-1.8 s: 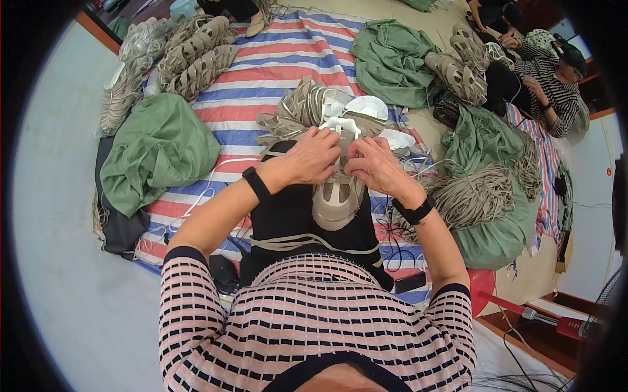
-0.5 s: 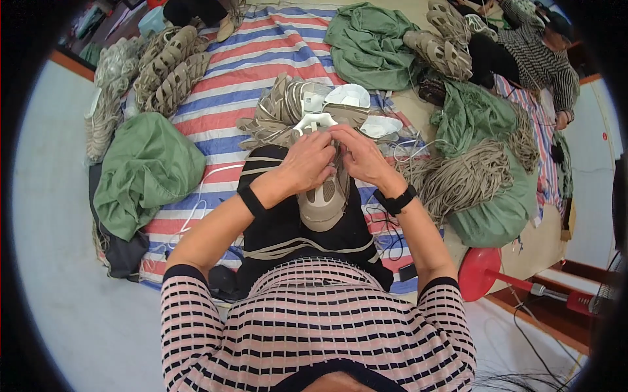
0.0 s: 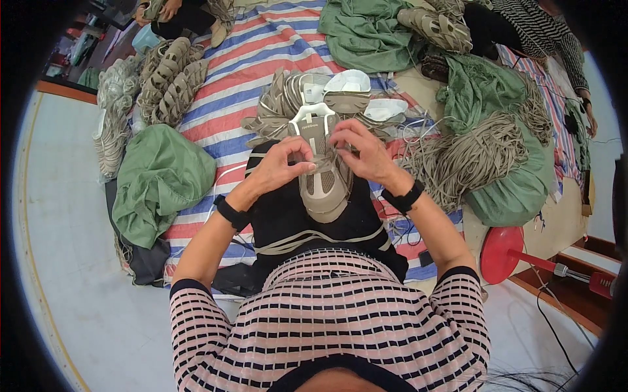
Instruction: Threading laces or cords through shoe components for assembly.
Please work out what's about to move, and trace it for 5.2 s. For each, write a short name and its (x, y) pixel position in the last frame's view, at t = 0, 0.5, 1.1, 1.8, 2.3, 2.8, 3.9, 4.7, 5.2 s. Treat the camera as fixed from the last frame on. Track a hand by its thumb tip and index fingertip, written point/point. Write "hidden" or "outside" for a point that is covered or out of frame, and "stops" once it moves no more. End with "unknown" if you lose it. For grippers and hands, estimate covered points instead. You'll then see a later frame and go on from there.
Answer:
beige sneaker upper with white collar: (321, 164) (324, 160) (322, 159) (324, 159) (326, 159) (329, 159) (340, 154) (330, 158) (335, 156)
beige flat shoelace: (320, 162) (326, 159) (326, 158) (322, 157) (312, 152) (294, 156) (331, 147) (313, 152) (314, 150)
left hand: (313, 168)/(307, 161) (329, 164)/(325, 159) (323, 159)/(322, 155) (313, 156)/(306, 147) (274, 119)/(273, 114) (236, 113)/(249, 132) (167, 186)/(170, 178) (297, 157)/(299, 155) (305, 152)/(305, 162)
right hand: (344, 153)/(334, 141) (339, 156)/(339, 151) (337, 159)/(337, 154) (339, 149)/(341, 145) (339, 157)/(341, 153) (310, 160)/(304, 151) (539, 175)/(538, 169) (322, 133)/(314, 132) (319, 147)/(313, 144)

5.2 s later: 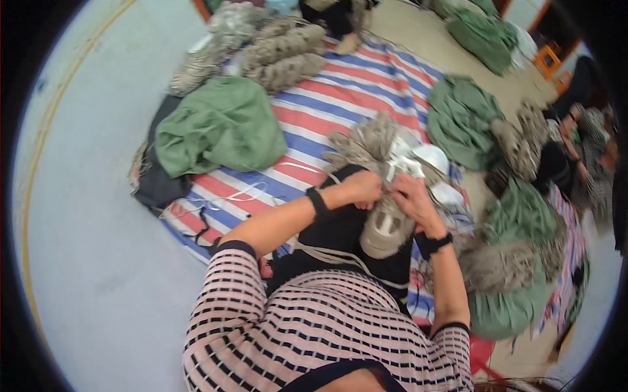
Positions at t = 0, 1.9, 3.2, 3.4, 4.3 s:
left hand: (378, 194)/(372, 201) (382, 145)/(389, 156) (390, 196)/(393, 190) (390, 198)/(394, 191) (382, 174)/(390, 172)
right hand: (394, 197)/(391, 191) (417, 196)/(413, 201) (404, 208)/(399, 214) (407, 206)/(400, 212) (407, 207)/(411, 192)

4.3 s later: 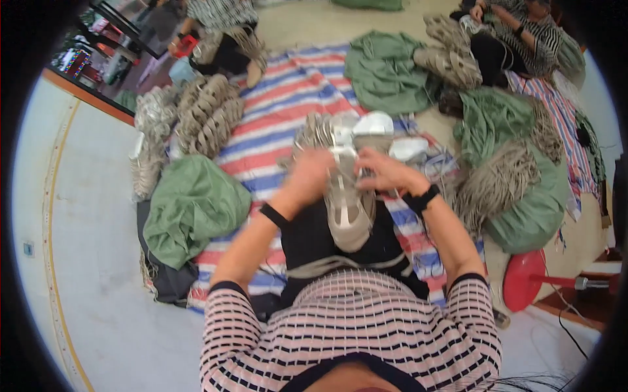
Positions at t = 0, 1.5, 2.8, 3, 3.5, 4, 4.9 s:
beige sneaker upper with white collar: (347, 198) (345, 197) (324, 214) (324, 214) (348, 199) stops
beige flat shoelace: (343, 183) (349, 185) (329, 194) (345, 186) (347, 191) (307, 184) (346, 184)
left hand: (325, 173)/(330, 167) (154, 165)/(155, 170) (317, 200)/(320, 168) (319, 173)/(307, 143) (336, 187)/(329, 187) (258, 144)/(271, 139) (171, 198)/(170, 206)
right hand: (363, 187)/(358, 172) (368, 177)/(366, 173) (325, 199)/(314, 179) (425, 132)/(412, 138) (515, 102)/(496, 96) (306, 152)/(299, 173) (426, 154)/(437, 157)

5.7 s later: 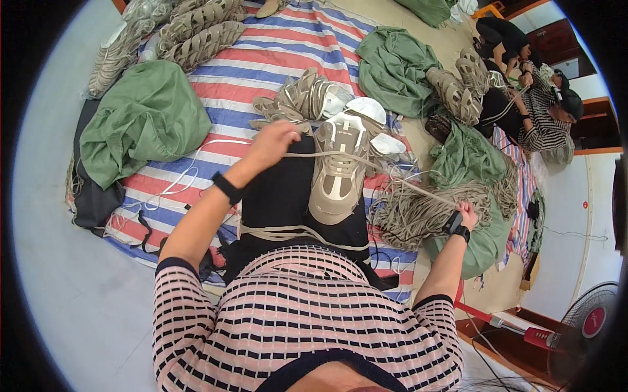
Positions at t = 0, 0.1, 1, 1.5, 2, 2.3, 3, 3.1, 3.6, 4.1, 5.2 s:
beige flat shoelace: (343, 157) (344, 158) (324, 157) (338, 156) (338, 155) (337, 154) (338, 158) (340, 158) (321, 151) (324, 154) (328, 158)
left hand: (295, 133)/(296, 134) (311, 143)/(313, 145) (310, 151)/(303, 152) (304, 167)/(303, 159) (322, 154)/(324, 151) (323, 151)/(327, 145) (335, 149)/(337, 139) (338, 148)/(340, 139) (184, 119)/(189, 123) (318, 138)/(314, 135) (327, 153)/(333, 149)
right hand: (466, 197)/(465, 197) (470, 202)/(468, 201) (329, 156)/(327, 149) (367, 127)/(362, 133) (501, 177)/(500, 164) (496, 180)/(496, 177) (436, 150)/(429, 151) (398, 143)/(391, 146) (355, 151)/(345, 155) (346, 153)/(339, 157) (334, 156)/(341, 136)

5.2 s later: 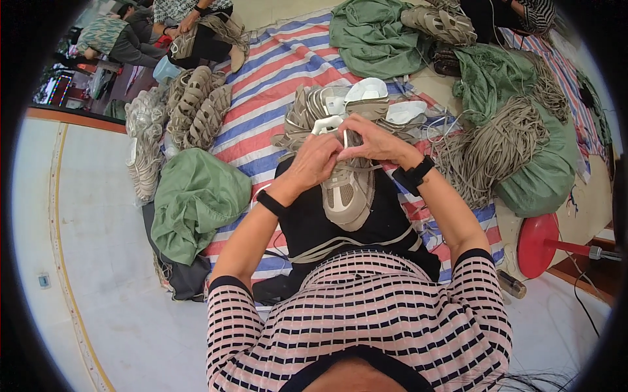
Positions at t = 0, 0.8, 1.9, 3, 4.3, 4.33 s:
beige sneaker upper with white collar: (343, 174) (348, 170) (356, 170) (340, 184) (350, 175) (350, 175)
beige flat shoelace: (341, 162) (338, 153) (352, 154) (333, 178) (322, 161) (314, 161)
left hand: (338, 157)/(339, 151) (122, 176)/(125, 178) (122, 170)/(123, 175) (327, 181)/(326, 177) (303, 147)/(300, 174) (277, 143)/(281, 169)
right hand: (343, 157)/(342, 135) (355, 143)/(358, 137) (361, 143)/(363, 148) (334, 145)/(336, 139) (333, 143)/(327, 132) (332, 145)/(329, 141)

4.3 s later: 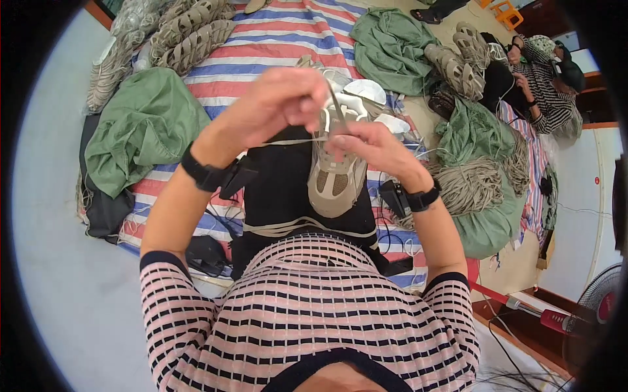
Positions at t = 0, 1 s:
beige flat shoelace: (336, 132) (332, 146)
left hand: (315, 97)/(302, 124) (110, 173)/(114, 167)
right hand: (355, 125)/(351, 121) (464, 241)/(464, 237)

